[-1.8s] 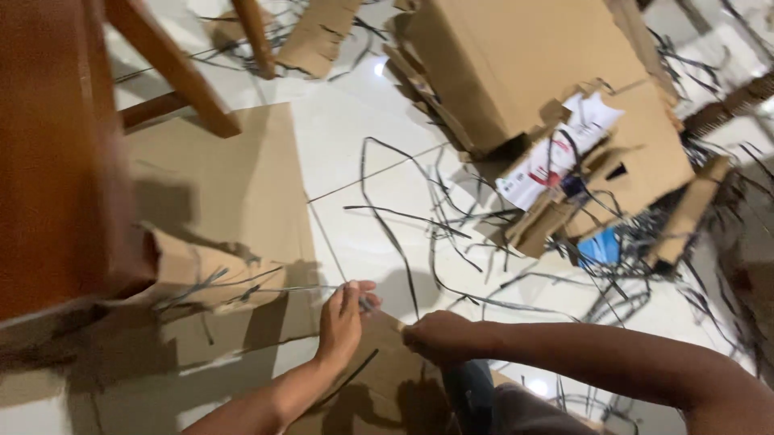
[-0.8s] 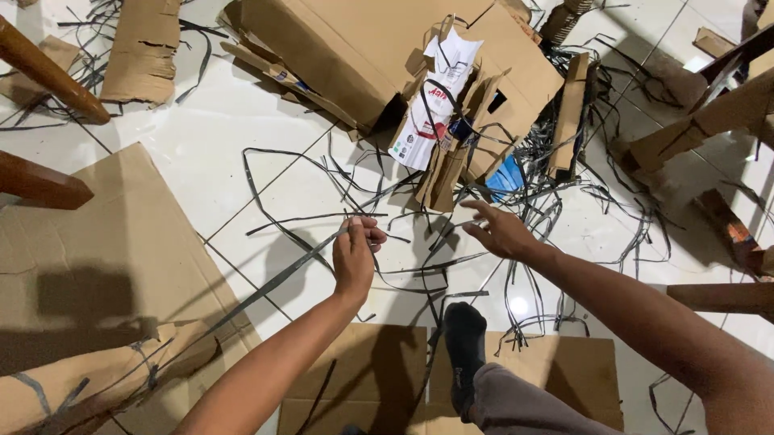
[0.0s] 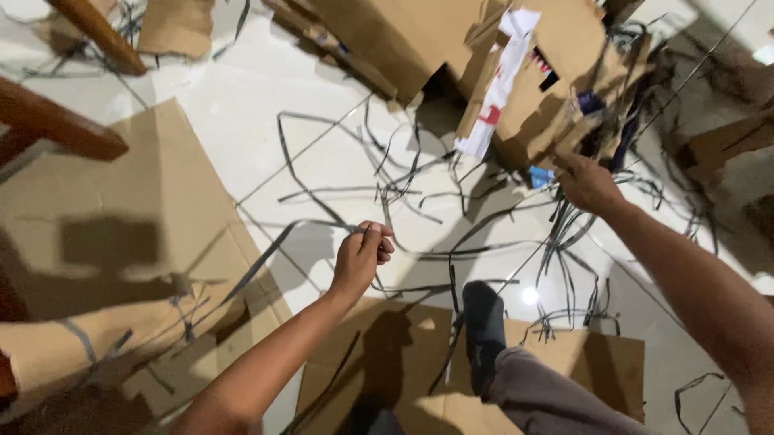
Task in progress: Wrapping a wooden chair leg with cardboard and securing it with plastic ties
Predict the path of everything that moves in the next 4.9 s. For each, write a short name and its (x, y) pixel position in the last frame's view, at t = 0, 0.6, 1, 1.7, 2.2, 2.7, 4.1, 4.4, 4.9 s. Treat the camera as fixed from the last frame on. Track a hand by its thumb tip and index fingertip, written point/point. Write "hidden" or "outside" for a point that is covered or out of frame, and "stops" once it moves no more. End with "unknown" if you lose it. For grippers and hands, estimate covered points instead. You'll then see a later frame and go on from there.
long black plastic tie: (339, 226) (344, 281) (354, 311) (334, 286) (338, 271) (327, 292) (319, 385) (318, 349) (316, 288)
torn brown cardboard scrap: (573, 127) (550, 120) stops
left hand: (374, 226)/(391, 236) (369, 301)/(382, 298) (411, 323)/(425, 331) outside (380, 356)/(381, 359) outside (268, 394)/(255, 373) (217, 292)/(238, 292) (238, 272)/(266, 262)
right hand: (556, 169)/(552, 159) (529, 259)/(525, 234) (395, 304)/(386, 290) (355, 290)/(355, 297) (359, 274)/(356, 280) (353, 303)/(353, 306) (364, 401)/(356, 406) (380, 361)/(366, 368) (472, 177)/(473, 165)

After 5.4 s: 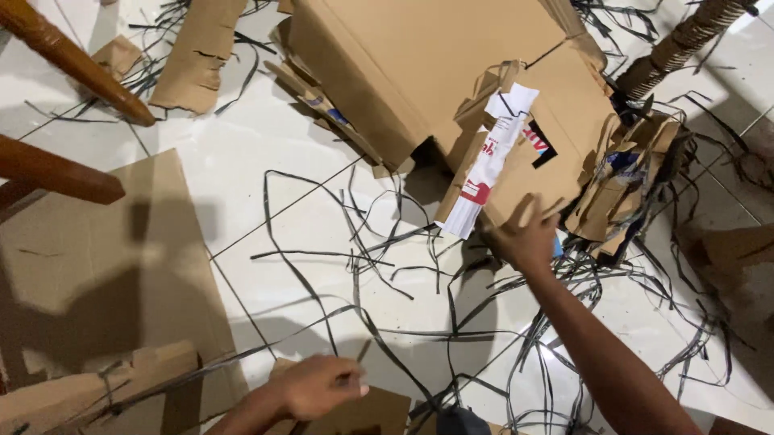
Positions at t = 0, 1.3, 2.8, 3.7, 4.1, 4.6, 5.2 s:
red-handled scissors: hidden hidden (481, 244) (377, 375) (320, 426) outside outside
long black plastic tie: (284, 338) (357, 301) (341, 354) (231, 418) (231, 418) (165, 405) outside
large flattened cardboard box: (447, 73) (477, 73) (273, 117) stops
left hand: (367, 383)/(360, 380) (369, 270)/(372, 266) (331, 368)/(326, 358) (402, 364)/(396, 316) (361, 384)/(351, 344) outside/(174, 420) (137, 409)/(149, 409)
right hand: (485, 219)/(534, 202) (524, 201)/(525, 167) (483, 239)/(498, 240) (412, 352)/(414, 336) (361, 380)/(358, 358) (288, 417)/(262, 389) (223, 408)/(202, 396)

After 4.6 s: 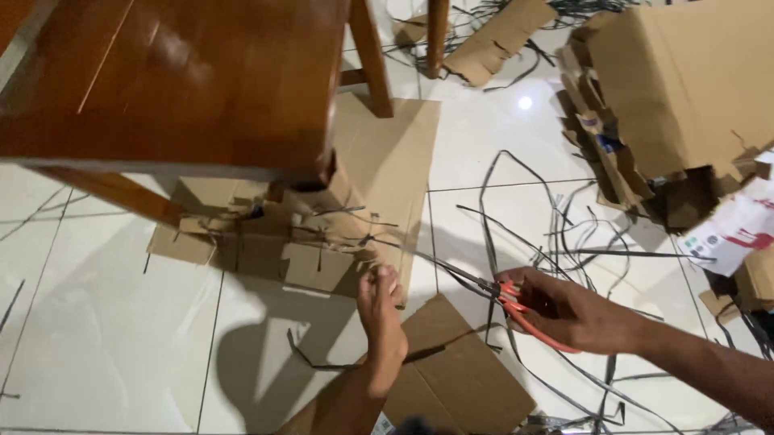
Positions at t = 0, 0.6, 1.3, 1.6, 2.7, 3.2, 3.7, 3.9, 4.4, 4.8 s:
red-handled scissors: (505, 296) (440, 272) (410, 264) (429, 262) (406, 260) (434, 277) (553, 296) (561, 295) (568, 287) (568, 287)
long black plastic tie: (417, 254) (409, 304) (404, 301) (402, 302) (406, 303) (408, 312) (452, 348) (475, 360) (455, 334) (492, 312)
left hand: (387, 271)/(394, 273) (369, 251)/(373, 257) (369, 258)/(370, 262) (368, 259)/(369, 264) (370, 260)/(370, 264) (370, 273)/(370, 277) (437, 308)/(433, 306) (464, 327)/(462, 325) (443, 321)/(440, 321) (386, 265)/(342, 253)
right hand: (519, 315)/(494, 287) (451, 283)/(430, 267) (422, 269)/(404, 259) (442, 274)/(421, 263) (417, 265)/(400, 258) (444, 282)/(427, 271) (563, 313)/(553, 282) (570, 304)/(566, 276) (464, 350)/(461, 365) (489, 277)/(487, 298)

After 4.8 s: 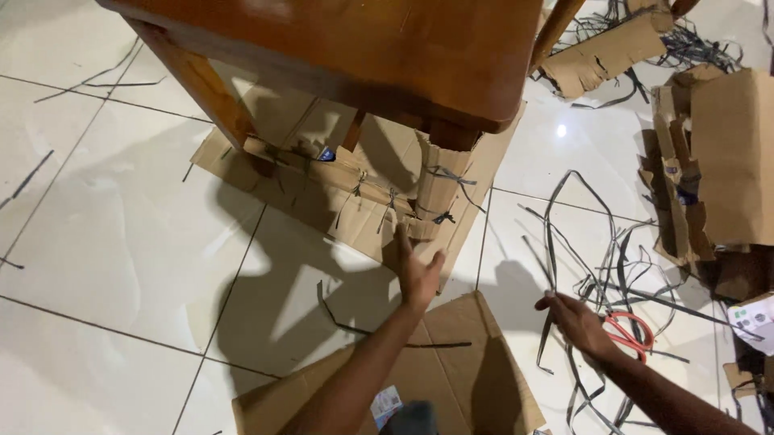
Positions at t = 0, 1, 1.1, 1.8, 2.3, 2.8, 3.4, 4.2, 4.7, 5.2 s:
long black plastic tie: (547, 326) (488, 265) (490, 265) (487, 300) (474, 283) (476, 288) (439, 230) (427, 250) (445, 267) (422, 254)
left hand: (441, 249)/(400, 225) (444, 235)/(439, 238) (443, 236)/(437, 238) (414, 263)/(414, 238) (405, 228)/(398, 220) (396, 240)/(391, 240) (429, 231)/(413, 230) (442, 257)/(432, 261) (430, 264)/(428, 264) (424, 272)/(418, 259)
right hand: (550, 291)/(535, 311) (505, 270)/(507, 295) (515, 258)/(510, 277) (446, 222)/(442, 223) (418, 235)/(427, 229) (421, 234)/(429, 219) (448, 239)/(442, 224) (439, 295)/(428, 278) (460, 272)/(450, 263) (425, 245)/(419, 239)

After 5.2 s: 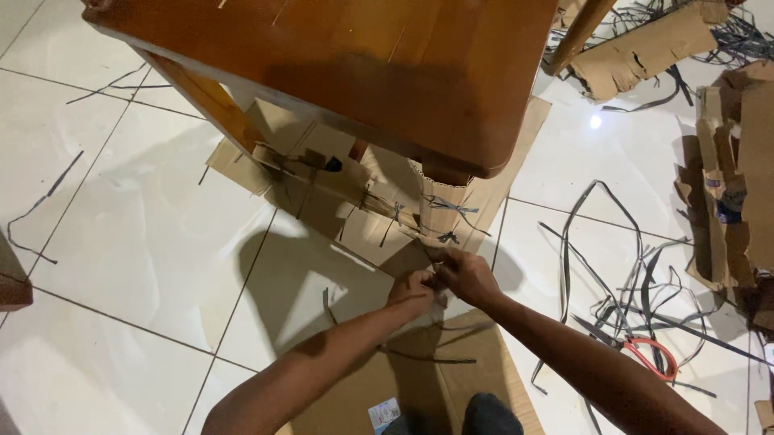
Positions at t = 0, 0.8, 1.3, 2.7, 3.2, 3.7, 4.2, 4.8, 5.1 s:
long black plastic tie: (435, 273) (454, 301) (472, 302) (432, 256) (436, 255) (434, 259) (434, 264) (438, 268) (440, 268)
left hand: (437, 291)/(432, 274) (434, 263)/(437, 266) (438, 262)/(440, 259) (433, 247)/(435, 259) (433, 255)/(428, 252) (432, 275)/(430, 277) (426, 264)/(421, 268) (435, 259)/(427, 268) (427, 278)/(434, 271)
right hand: (437, 267)/(431, 259) (483, 331)/(481, 334) (504, 332)/(500, 331) (442, 272)/(433, 265) (456, 276)/(441, 258) (451, 275)/(438, 261) (440, 271)/(439, 267) (440, 270)/(444, 272) (446, 265)/(445, 275)

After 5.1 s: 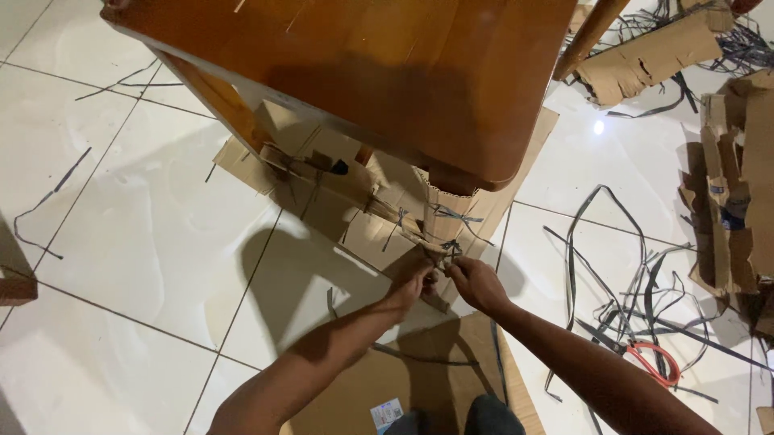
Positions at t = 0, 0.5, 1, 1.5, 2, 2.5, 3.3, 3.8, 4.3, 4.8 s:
long black plastic tie: (440, 266) (438, 268) (449, 251) (462, 245) (450, 259) (457, 249) (444, 259) (439, 254) (443, 259) (445, 257)
left hand: (427, 277)/(434, 270) (446, 279)/(439, 267) (421, 264)/(418, 267) (452, 280)/(448, 281) (436, 285)/(428, 277) (433, 277)/(429, 275) (440, 286)/(431, 290) (435, 260)/(433, 264) (442, 249)/(427, 261) (437, 241)/(434, 247)
right hand: (446, 263)/(445, 273) (441, 268)/(443, 275) (464, 240)/(468, 235) (461, 234)/(464, 231) (460, 269)/(459, 272) (475, 265)/(472, 262) (451, 266)/(441, 257) (442, 262)/(443, 261) (441, 266)/(442, 264) (444, 253)/(451, 256)

